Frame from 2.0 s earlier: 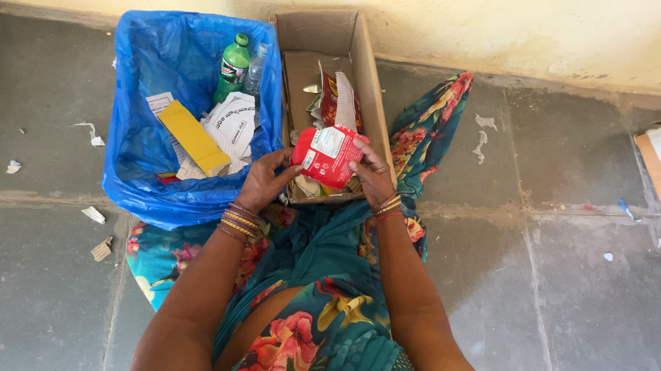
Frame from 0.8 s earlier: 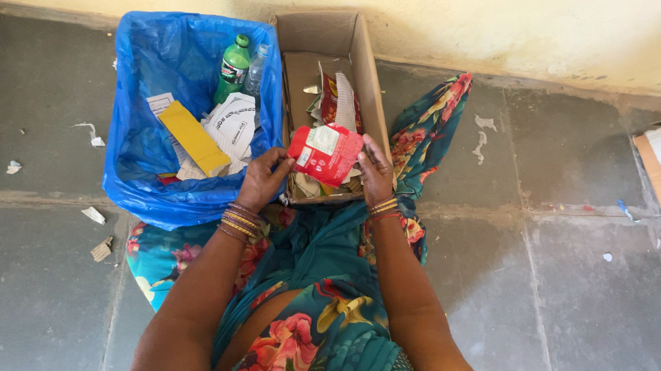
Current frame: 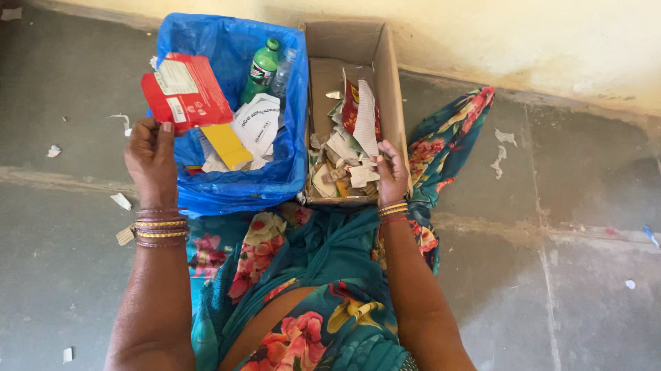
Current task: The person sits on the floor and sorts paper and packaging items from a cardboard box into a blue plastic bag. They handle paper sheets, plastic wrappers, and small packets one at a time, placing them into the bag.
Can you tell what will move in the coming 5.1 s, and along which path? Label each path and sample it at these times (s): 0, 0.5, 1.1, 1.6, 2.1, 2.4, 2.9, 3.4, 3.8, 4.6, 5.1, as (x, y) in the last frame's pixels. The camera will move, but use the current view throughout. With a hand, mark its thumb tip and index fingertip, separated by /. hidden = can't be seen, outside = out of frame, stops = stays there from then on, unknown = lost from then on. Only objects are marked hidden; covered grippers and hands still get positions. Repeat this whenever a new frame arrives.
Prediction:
red printed packet: (187, 93) (247, 129) stops
small crumpled brown wrapper: hidden hidden hidden hidden hidden (336, 162) (340, 169) (337, 173) (335, 174) (336, 170) (272, 141)
left hand: (168, 124)/(169, 122) (219, 146)/(213, 136) (296, 166)/(295, 159) (295, 166)/(295, 159) (295, 166)/(295, 162) (295, 165)/(294, 161) (299, 161)/(300, 154) (334, 178)/(339, 157) (330, 174)/(339, 152) (327, 170)/(334, 146) (264, 141)/(260, 122)
right hand: (380, 157)/(386, 143) (378, 157)/(382, 143) (357, 164)/(358, 154) (330, 188)/(328, 151) (337, 178)/(335, 175) (345, 158)/(345, 154) (355, 171)/(356, 166) (349, 177)/(350, 172) (345, 181)/(340, 169) (351, 175)/(346, 162) (360, 167)/(354, 158)

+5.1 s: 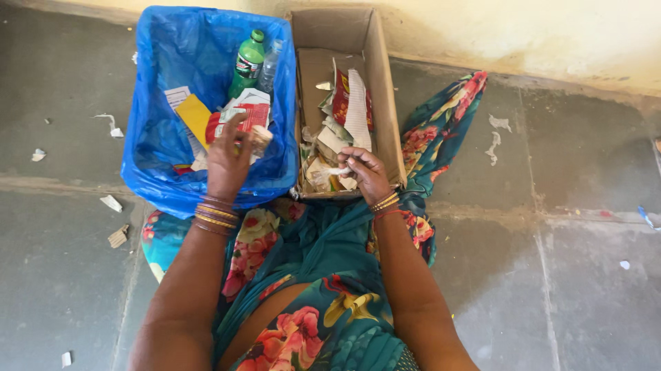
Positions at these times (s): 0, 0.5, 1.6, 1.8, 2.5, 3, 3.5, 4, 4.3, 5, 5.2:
small crumpled brown wrapper: (259, 137) (231, 155) stops
thin clear plastic strip: (339, 171) (330, 170) (335, 171) (337, 169) (231, 124) (241, 145) (246, 143) stops
white rectangular paper piece: hidden hidden hidden hidden hidden hidden hidden hidden (345, 181) (354, 154) (353, 160)
left hand: (251, 137)/(245, 118) (317, 168)/(317, 156) (336, 180)/(330, 164) (337, 176)/(333, 166) (217, 141)/(210, 139) (233, 144)/(224, 136) (283, 154)/(277, 148) (284, 159)/(279, 155) (284, 159)/(279, 156) (281, 155)/(277, 153) (281, 151)/(280, 149)
right hand: (351, 160)/(344, 151) (353, 158)/(347, 149) (347, 164)/(342, 161) (347, 164)/(342, 163) (374, 150)/(362, 140) (376, 150)/(364, 141) (366, 138)/(363, 129) (359, 179)/(340, 164) (351, 178)/(345, 165) (352, 153)/(351, 144) (352, 154)/(350, 144)

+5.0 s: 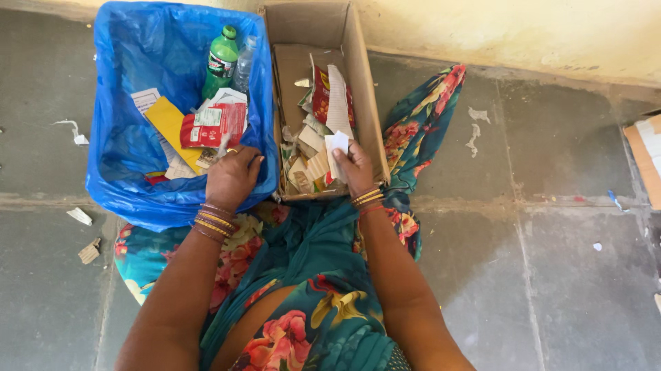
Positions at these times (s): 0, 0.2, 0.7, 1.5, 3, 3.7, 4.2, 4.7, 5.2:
brown cardboard scrap: (317, 166) (317, 166) (314, 165) (312, 177) (176, 128) stops
white rectangular paper piece: (337, 154) (337, 160) (336, 163) (339, 161) (332, 169) (329, 174) (328, 168) (333, 168) (313, 157)
small white paper scrap: hidden hidden hidden hidden (303, 163) (289, 150) (245, 153) (197, 155) (197, 155)
left hand: (261, 159)/(257, 157) (261, 155)/(259, 152) (317, 172)/(311, 153) (294, 170)/(303, 162) (316, 169)/(311, 153) (287, 155)/(281, 151) (240, 150)/(238, 144) (327, 184)/(322, 164) (296, 162)/(293, 155)
right hand: (335, 153)/(333, 143) (335, 154)/(333, 143) (334, 158)/(331, 145) (336, 158)/(334, 147) (331, 164)/(330, 157) (328, 166)/(328, 163) (329, 165)/(328, 154) (332, 166)/(334, 160) (347, 154)/(343, 156)

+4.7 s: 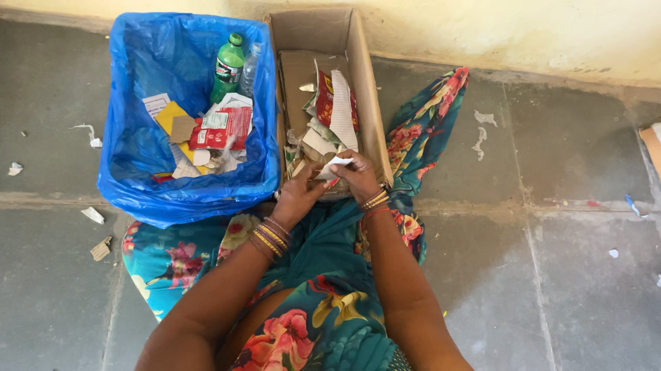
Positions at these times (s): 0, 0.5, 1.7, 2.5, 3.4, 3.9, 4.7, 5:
white rectangular paper piece: (333, 168) (312, 156) (216, 160) stops
clear plastic pouch with white strip: hidden hidden hidden hidden (307, 154) (341, 143) (315, 161) (308, 161)
left hand: (327, 184)/(323, 164) (296, 161)/(294, 154) (262, 151)/(261, 144) (265, 152)/(264, 146) (265, 150)/(263, 146) (262, 148)/(261, 147) (278, 163)/(277, 148) (281, 163)/(277, 156)
right hand: (333, 166)/(335, 160) (348, 155)/(344, 156) (352, 154)/(346, 156) (334, 147)/(332, 136) (310, 168)/(312, 159) (349, 148)/(352, 130) (354, 152)/(353, 139) (349, 152)/(349, 140)

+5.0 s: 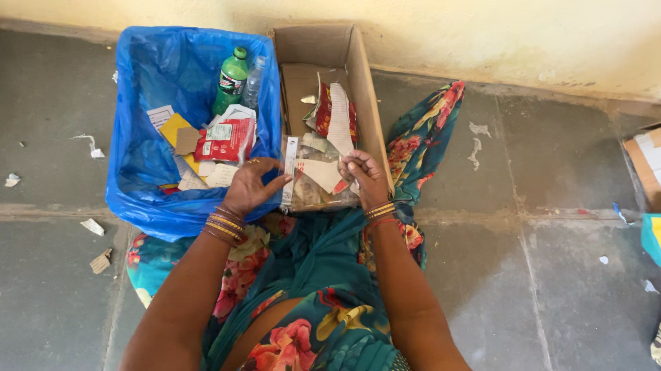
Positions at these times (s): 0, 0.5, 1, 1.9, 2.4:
clear plastic pouch with white strip: (310, 172) (304, 167) (225, 123) (214, 148) (214, 148)
left hand: (285, 176)/(281, 169) (274, 163)/(271, 160) (199, 127)/(190, 112) (258, 183)/(248, 174) (263, 177)/(255, 175)
right hand: (351, 164)/(351, 152) (343, 170)/(343, 158) (349, 166)/(346, 159) (345, 167)/(342, 162) (329, 179)/(330, 174)

